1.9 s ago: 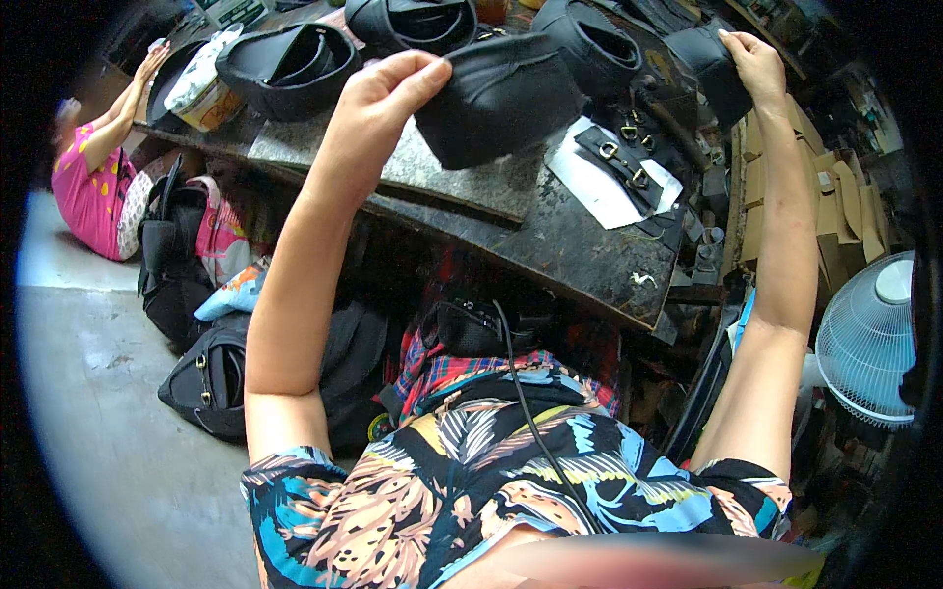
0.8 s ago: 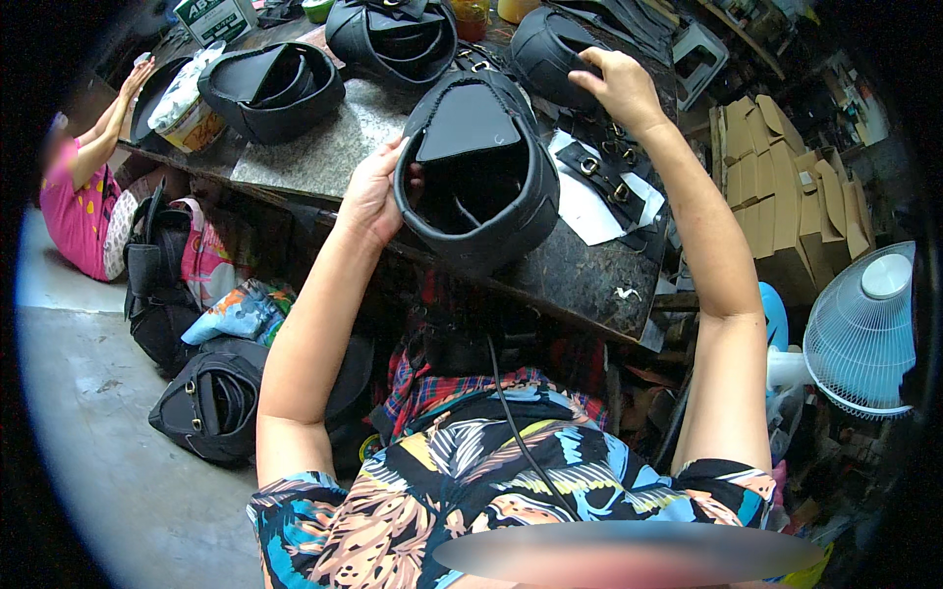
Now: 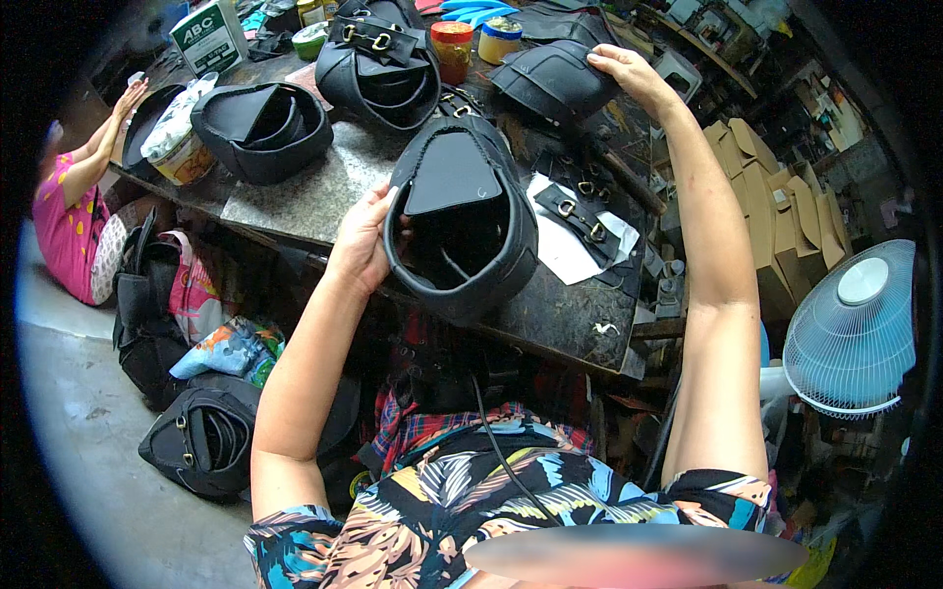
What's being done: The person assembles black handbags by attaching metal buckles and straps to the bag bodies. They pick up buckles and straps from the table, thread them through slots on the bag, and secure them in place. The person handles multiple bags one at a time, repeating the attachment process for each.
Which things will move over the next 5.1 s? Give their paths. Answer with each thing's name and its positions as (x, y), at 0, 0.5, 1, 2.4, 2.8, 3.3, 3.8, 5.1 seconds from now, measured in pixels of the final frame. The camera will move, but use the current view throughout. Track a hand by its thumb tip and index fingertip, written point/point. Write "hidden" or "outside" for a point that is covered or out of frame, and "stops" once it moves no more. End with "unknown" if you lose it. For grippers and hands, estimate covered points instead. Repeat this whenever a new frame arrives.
stack of black leather shoe uppers: (461, 215) (461, 218) (458, 214) (468, 204) (464, 218) (469, 211) (482, 220) (482, 220)
single black leather shoe upper: (554, 81) (580, 60) (531, 100) (587, 107) (587, 107) (587, 107) (587, 107) hidden
black strap with gold buckle: (586, 187) (586, 187) (586, 187) (586, 187) (586, 187) (586, 187) (574, 183) (559, 270)
left hand: (397, 187)/(405, 175) (395, 187)/(403, 177) (394, 187)/(403, 178) (398, 180)/(398, 152) (410, 194)/(405, 161) (405, 191)/(402, 160) (422, 196)/(425, 165) (417, 188)/(423, 161)
right hand: (584, 57)/(585, 66) (606, 39)/(602, 38) (544, 113)/(560, 93) (523, 331)/(514, 303) (497, 353)/(492, 302) (492, 333)/(488, 307) (571, 181)/(585, 164) (581, 278)/(593, 262)

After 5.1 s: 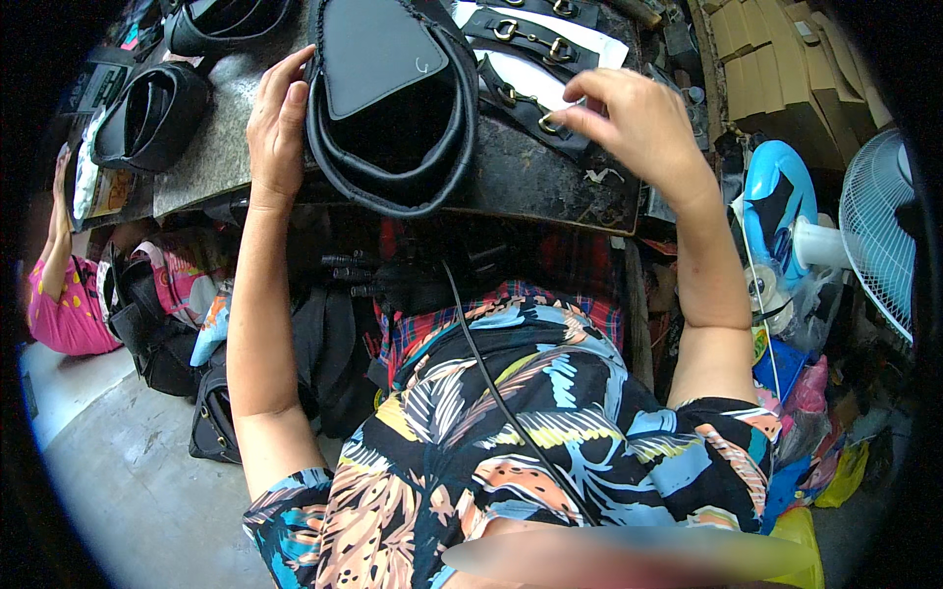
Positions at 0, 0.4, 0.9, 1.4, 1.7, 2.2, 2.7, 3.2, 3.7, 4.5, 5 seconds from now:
black strap with gold buckle: (530, 110) (567, 100) (568, 89) (624, 131) (564, 119) stops
black strap with gold buckle: hidden hidden hidden hidden hidden hidden hidden outside outside (584, 128) (578, 127)
right hand: (560, 115)/(573, 92) (593, 123)/(603, 100) (616, 119)/(615, 76) (605, 89)/(561, 51) (554, 15)/outside outside outside outside outside (650, 105)/(625, 78) (625, 105)/(587, 82)

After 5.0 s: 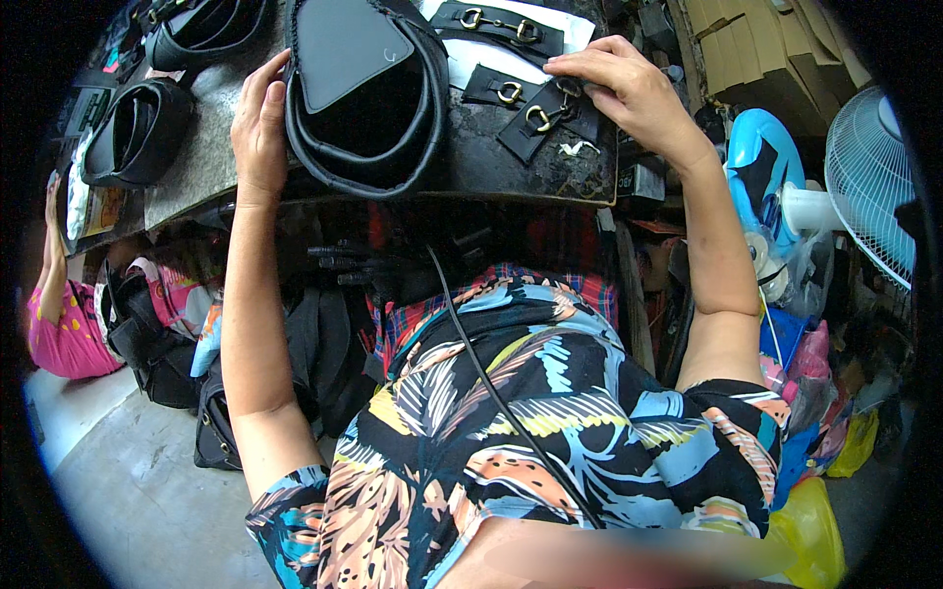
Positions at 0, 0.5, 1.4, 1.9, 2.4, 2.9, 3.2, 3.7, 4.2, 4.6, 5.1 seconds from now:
black strap with gold buckle: (550, 109) (551, 108) (590, 117) (600, 0) outside hidden hidden hidden hidden hidden hidden
black strap with gold buckle: outside outside outside outside outside outside outside (491, 26) (525, 58) (525, 48) (525, 48)
left hand: (275, 82)/(284, 51) (276, 84)/(285, 54) (276, 85)/(284, 56) (289, 87)/(290, 56) (287, 87)/(289, 57) (292, 86)/(290, 55) stops
right hand: (594, 83)/(553, 64) (598, 93)/(568, 56) (635, 86)/(613, 51) (670, 14)/outside outside outside outside (553, 49)/(509, 8) (558, 59)/(530, 29) outside outside

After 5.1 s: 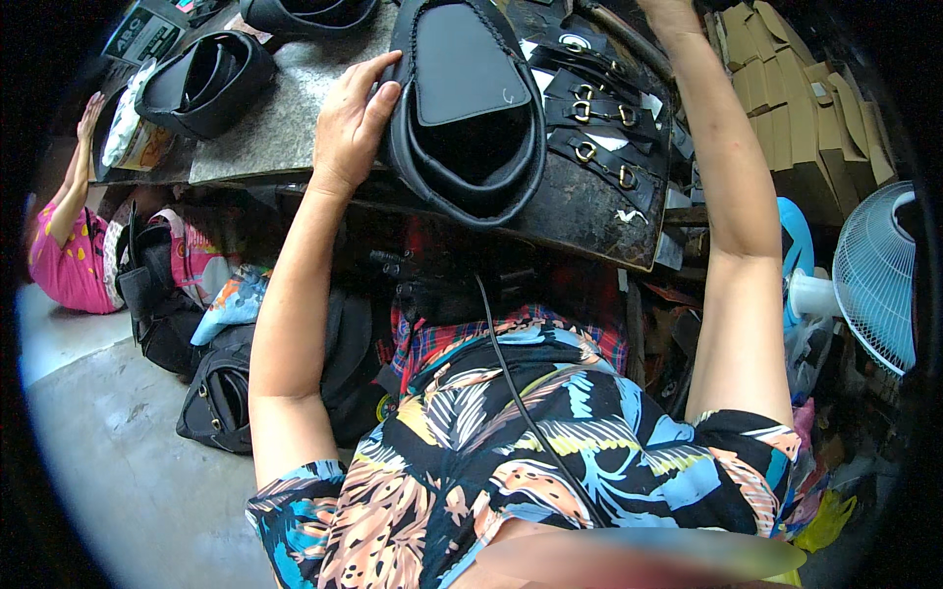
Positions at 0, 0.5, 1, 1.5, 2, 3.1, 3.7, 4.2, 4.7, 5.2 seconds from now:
stack of black leather shoe uppers: (466, 100) (466, 100) (466, 100) (466, 100) (466, 100) (466, 100) (466, 100) (459, 104) (453, 112) (452, 122)
black strap with gold buckle: hidden (688, 125) (602, 169) stops
black strap with gold buckle: (601, 115) (601, 115) (601, 115) (601, 115) (601, 115) (590, 108) (585, 81) (528, 72) (537, 79) (589, 64)
left hand: (396, 85)/(395, 53) (385, 82)/(392, 53) (385, 83)/(391, 53) (385, 81)/(393, 52) (397, 86)/(397, 55) (394, 89)/(394, 58) (399, 85)/(400, 55) (368, 96)/(376, 83) (396, 87)/(409, 79) (407, 58)/(427, 43)
right hand: outside (726, 105)/(736, 79) (645, 187)/(642, 174) (656, 117)/(654, 103) (651, 99)/(650, 88) (603, 122)/(607, 97) (597, 96)/(606, 67) (551, 94)/(557, 86) (555, 90)/(556, 89) (606, 67)/(593, 53)

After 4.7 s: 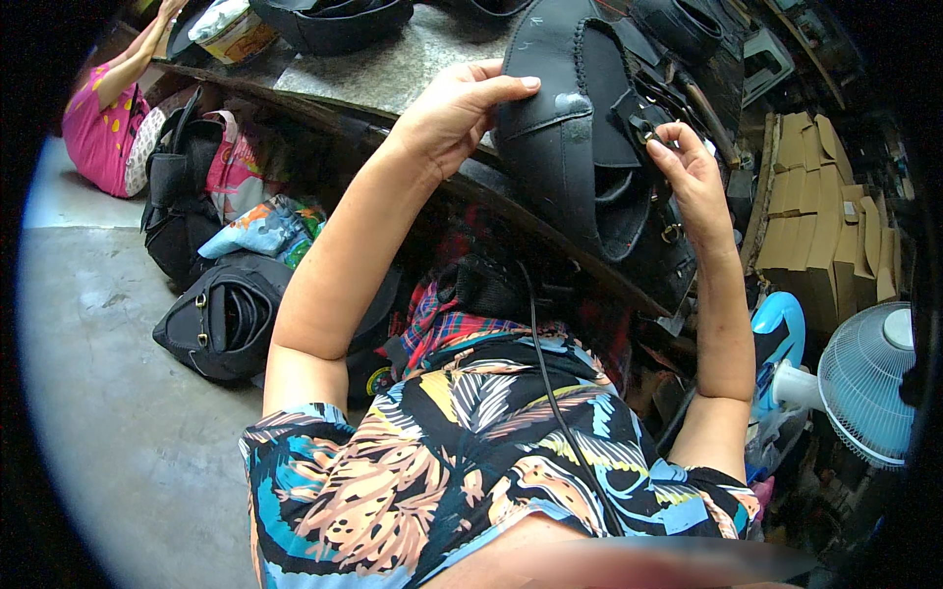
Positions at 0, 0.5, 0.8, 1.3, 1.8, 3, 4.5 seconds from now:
stack of black leather shoe uppers: (575, 125) (576, 133) (588, 135) (594, 145) stops
black strap with gold buckle: (642, 127) (695, 132) (673, 117) (666, 124) (647, 136) stops
left hand: (532, 84)/(539, 81) (559, 65)/(572, 60) (575, 69)/(584, 65) (590, 71)/(599, 75) (587, 70)/(601, 67) (591, 73)/(600, 76) (588, 75)/(597, 78)
right hand: (650, 141)/(648, 140) (703, 139)/(693, 124) (687, 130)/(675, 116) (672, 128)/(667, 113) (648, 140)/(652, 122) (645, 146)/(647, 127) (642, 139)/(642, 126)

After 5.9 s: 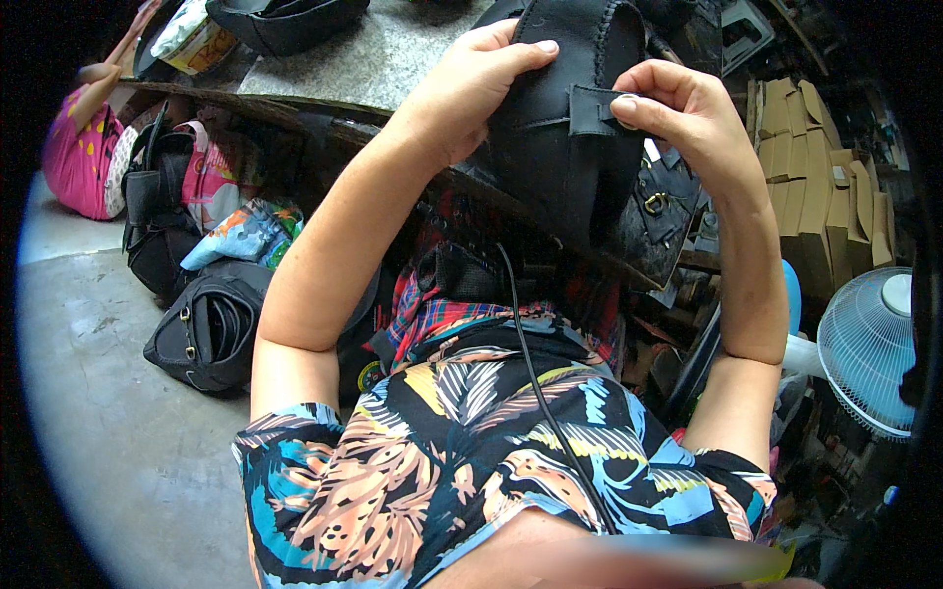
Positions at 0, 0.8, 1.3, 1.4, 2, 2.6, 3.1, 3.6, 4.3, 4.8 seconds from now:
left hand: (556, 47)/(567, 48) (563, 66)/(561, 44) (560, 97)/(564, 48) (563, 93)/(567, 51) (570, 97)/(564, 53) (569, 103)/(568, 54) (563, 93)/(559, 56) (549, 84)/(544, 57) (572, 101)/(566, 64) (564, 100)/(568, 65)
right hand: (612, 108)/(610, 101) (608, 111)/(615, 96) (609, 110)/(615, 95) (608, 109)/(614, 93) (608, 109)/(615, 96) (607, 109)/(612, 97) (599, 108)/(605, 95) (598, 108)/(605, 94) (600, 115)/(609, 104) (570, 124)/(608, 108)

